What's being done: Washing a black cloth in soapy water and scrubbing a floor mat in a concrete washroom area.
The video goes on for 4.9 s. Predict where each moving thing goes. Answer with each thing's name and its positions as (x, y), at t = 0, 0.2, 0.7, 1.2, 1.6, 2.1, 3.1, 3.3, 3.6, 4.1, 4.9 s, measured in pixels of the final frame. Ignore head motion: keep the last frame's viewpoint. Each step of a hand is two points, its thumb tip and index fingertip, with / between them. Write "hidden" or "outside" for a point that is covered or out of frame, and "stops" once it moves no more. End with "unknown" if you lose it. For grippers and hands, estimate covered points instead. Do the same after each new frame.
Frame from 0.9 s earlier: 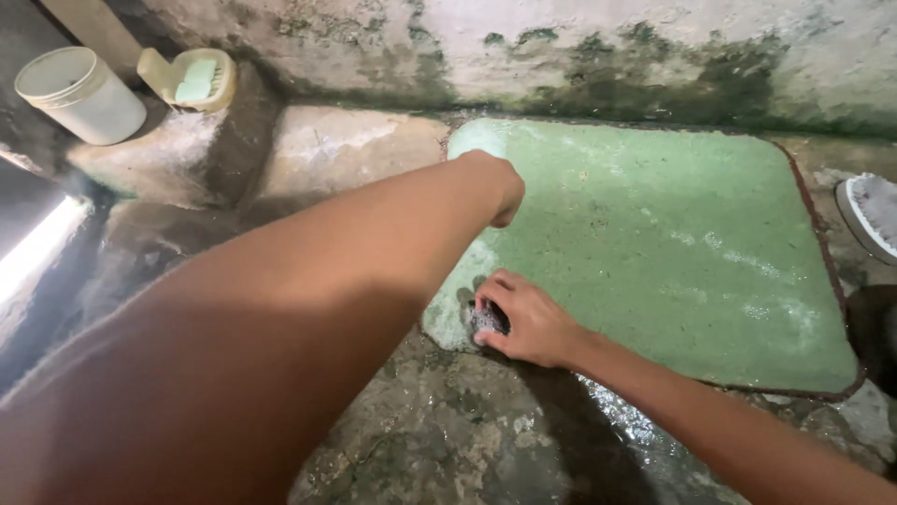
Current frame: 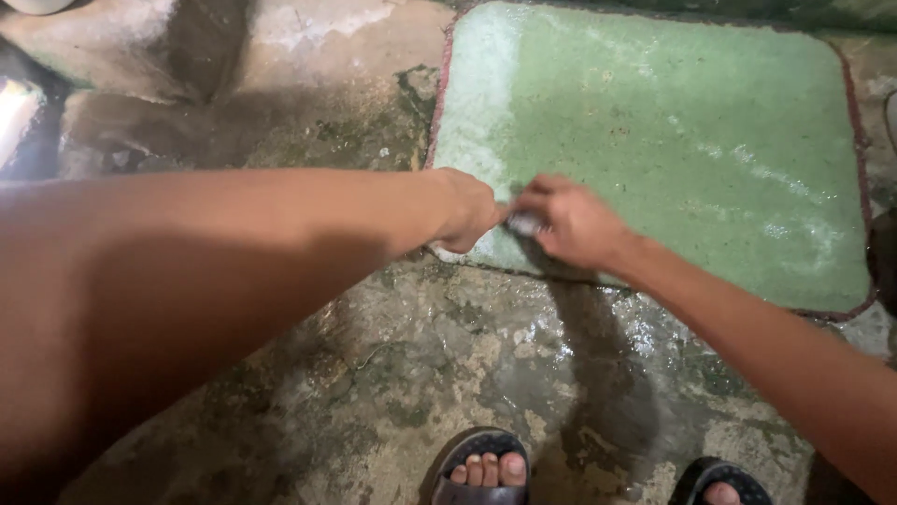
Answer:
small dark scrub brush: (528, 222) (515, 240) (511, 241) (505, 192) (493, 209) (505, 189) (494, 185) (498, 132) (493, 152) (500, 140) (511, 89)
left hand: (437, 235)/(467, 231) (437, 232)/(483, 217) (422, 220)/(433, 217) (417, 204)/(429, 203) (403, 204)/(415, 204) (378, 204)/(394, 200) (448, 197)/(453, 197) (450, 177)/(455, 171) (448, 152)/(469, 147) (452, 132)/(459, 132) (460, 84)/(470, 77)
right hand: (538, 231)/(512, 210) (525, 250)/(507, 227) (517, 249)/(500, 223) (509, 199)/(503, 176) (498, 219)/(483, 186) (506, 206)/(504, 180) (499, 176)/(499, 156) (502, 139)/(504, 112) (500, 156)/(492, 127) (495, 145)/(500, 124) (511, 83)/(523, 78)

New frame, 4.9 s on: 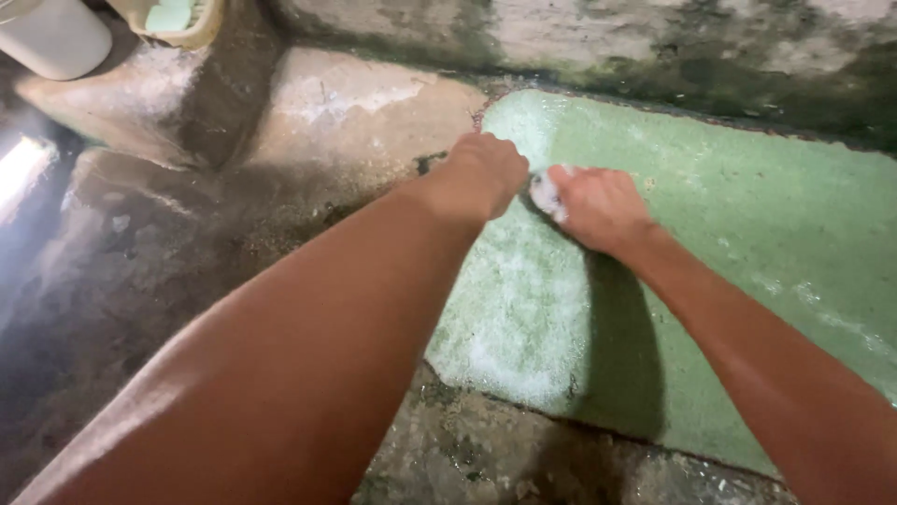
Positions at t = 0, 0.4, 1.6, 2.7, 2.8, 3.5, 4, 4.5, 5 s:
small dark scrub brush: (549, 195) (553, 166) (602, 69) (519, 194) (506, 219) (544, 203) (520, 234) (485, 294) (514, 311)
left hand: (491, 188)/(504, 178) (510, 155)/(524, 145) (529, 131)/(538, 108) (492, 138)/(509, 123) (484, 153)/(503, 135) (457, 176)/(469, 167) (459, 206)/(473, 195) (426, 203)/(438, 183) (470, 200)/(486, 186)
right hand: (550, 190)/(564, 184) (556, 160)/(564, 143) (604, 83)/(598, 62) (535, 201)/(513, 182) (535, 211)/(506, 190) (553, 222)/(542, 196) (528, 245)/(517, 220) (502, 316)/(470, 286) (530, 333)/(503, 301)

